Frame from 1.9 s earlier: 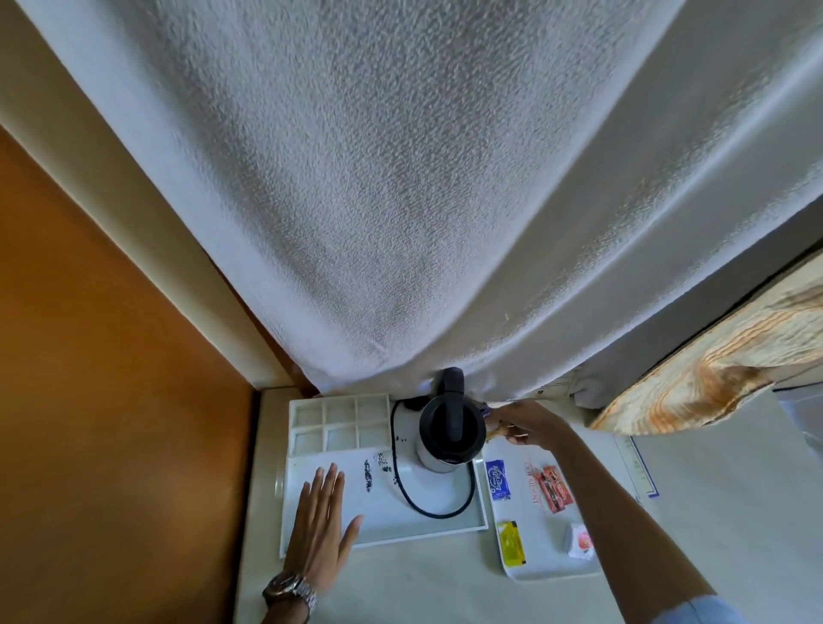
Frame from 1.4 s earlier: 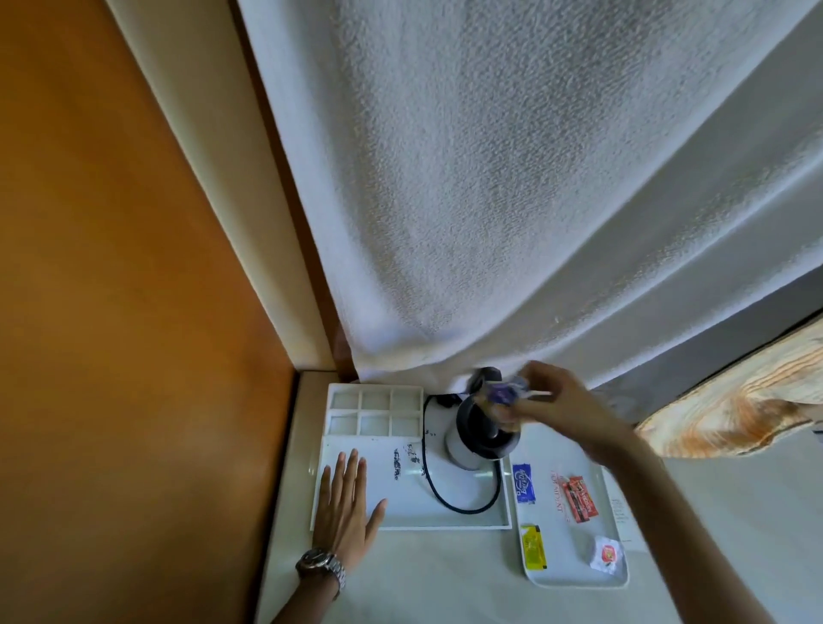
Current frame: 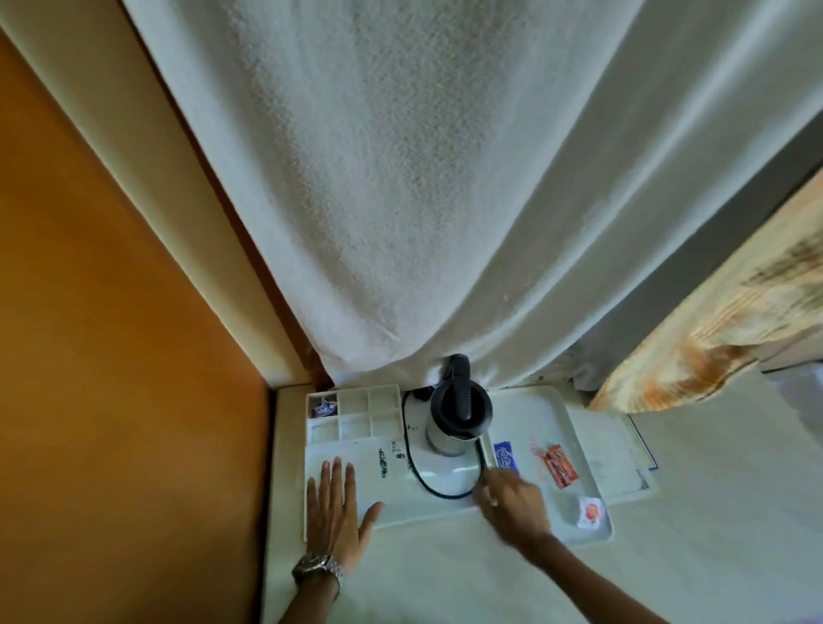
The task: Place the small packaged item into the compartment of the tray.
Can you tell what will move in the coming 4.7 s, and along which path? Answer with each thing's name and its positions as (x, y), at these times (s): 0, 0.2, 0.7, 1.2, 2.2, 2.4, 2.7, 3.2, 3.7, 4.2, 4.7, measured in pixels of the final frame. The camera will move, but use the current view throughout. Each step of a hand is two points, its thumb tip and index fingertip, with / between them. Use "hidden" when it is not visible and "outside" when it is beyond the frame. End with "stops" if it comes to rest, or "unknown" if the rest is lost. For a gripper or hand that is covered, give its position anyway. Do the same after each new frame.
blue sachet: (505, 457) (505, 457) (503, 454) (347, 407) (358, 406) stops
yellow sachet: (522, 518) (522, 518) (522, 518) (522, 518) (522, 518) (516, 510) (441, 479) (378, 410) (386, 405) stops
red sachets: (559, 466) (559, 466) (559, 466) (559, 466) (559, 466) (559, 466) (559, 466) (559, 466) (559, 466) (544, 463) (387, 483)
left hand: (375, 498)/(345, 470) (375, 503)/(346, 475) (366, 502)/(338, 473) (364, 495)/(336, 462) (365, 512)/(338, 467) (363, 516)/(333, 469) (366, 510)/(344, 474) (358, 498)/(336, 459) (364, 511)/(338, 473) stops
right hand: (478, 492)/(484, 492) (510, 465)/(525, 455) (497, 468)/(504, 473) (339, 425)/(343, 425) (523, 514)/(540, 515) (520, 510)/(529, 527) (434, 473)/(443, 500) (376, 410)/(378, 414) (540, 487)/(552, 483) (552, 465)/(569, 477) (389, 496)/(389, 500)

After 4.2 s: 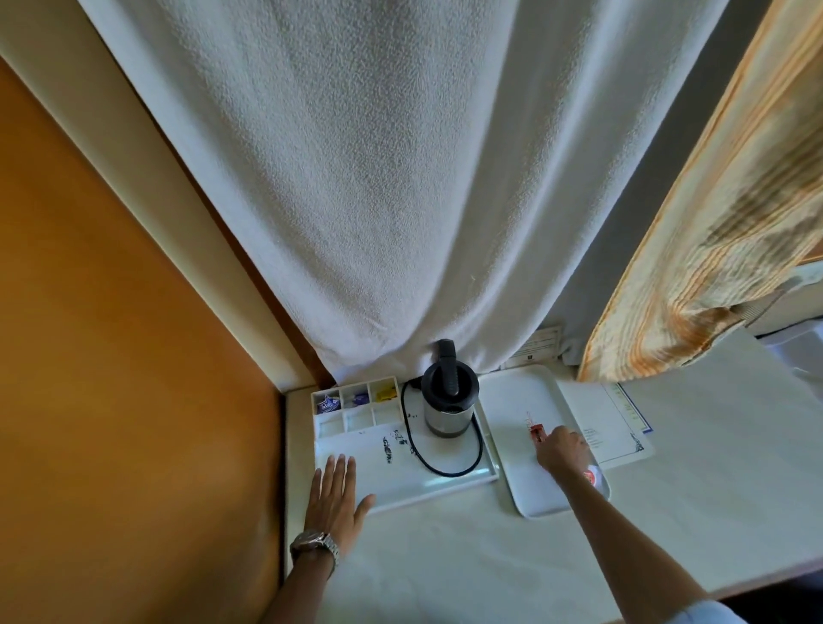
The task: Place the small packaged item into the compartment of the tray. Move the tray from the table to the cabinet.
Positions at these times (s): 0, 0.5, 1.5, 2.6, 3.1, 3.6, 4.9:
red sachets: (538, 434) (388, 462) (358, 425) stops
white sachet with orange logo: (592, 476) (592, 476) hidden (390, 434) (383, 417) (380, 423) outside
white compartment tray with kettle: (401, 445) (401, 445) (401, 445) (401, 445) (401, 445) (401, 445) outside
left hand: (370, 487)/(349, 462) (368, 487)/(343, 457) (368, 481)/(343, 466) (360, 477)/(336, 461) (321, 463)/(303, 434) (312, 480)/(301, 447) outside
right hand: (541, 431)/(560, 442) (389, 471)/(389, 474) (572, 466)/(566, 437) (385, 442)/(388, 440) (376, 415)/(388, 419) (382, 423)/(386, 436) outside

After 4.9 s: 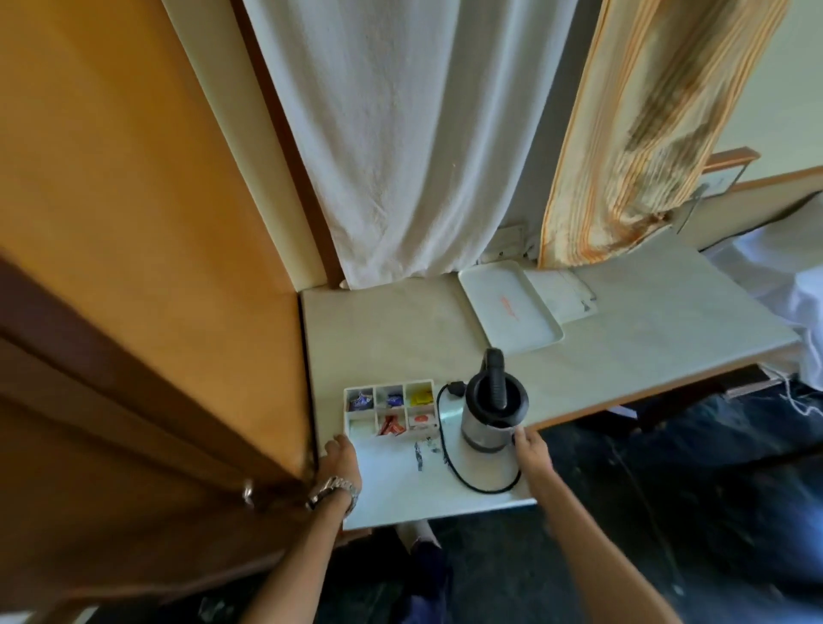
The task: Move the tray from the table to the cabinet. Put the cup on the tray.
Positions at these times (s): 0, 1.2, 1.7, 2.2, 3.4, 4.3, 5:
white compartment tray with kettle: (435, 453) hidden hidden outside outside outside outside

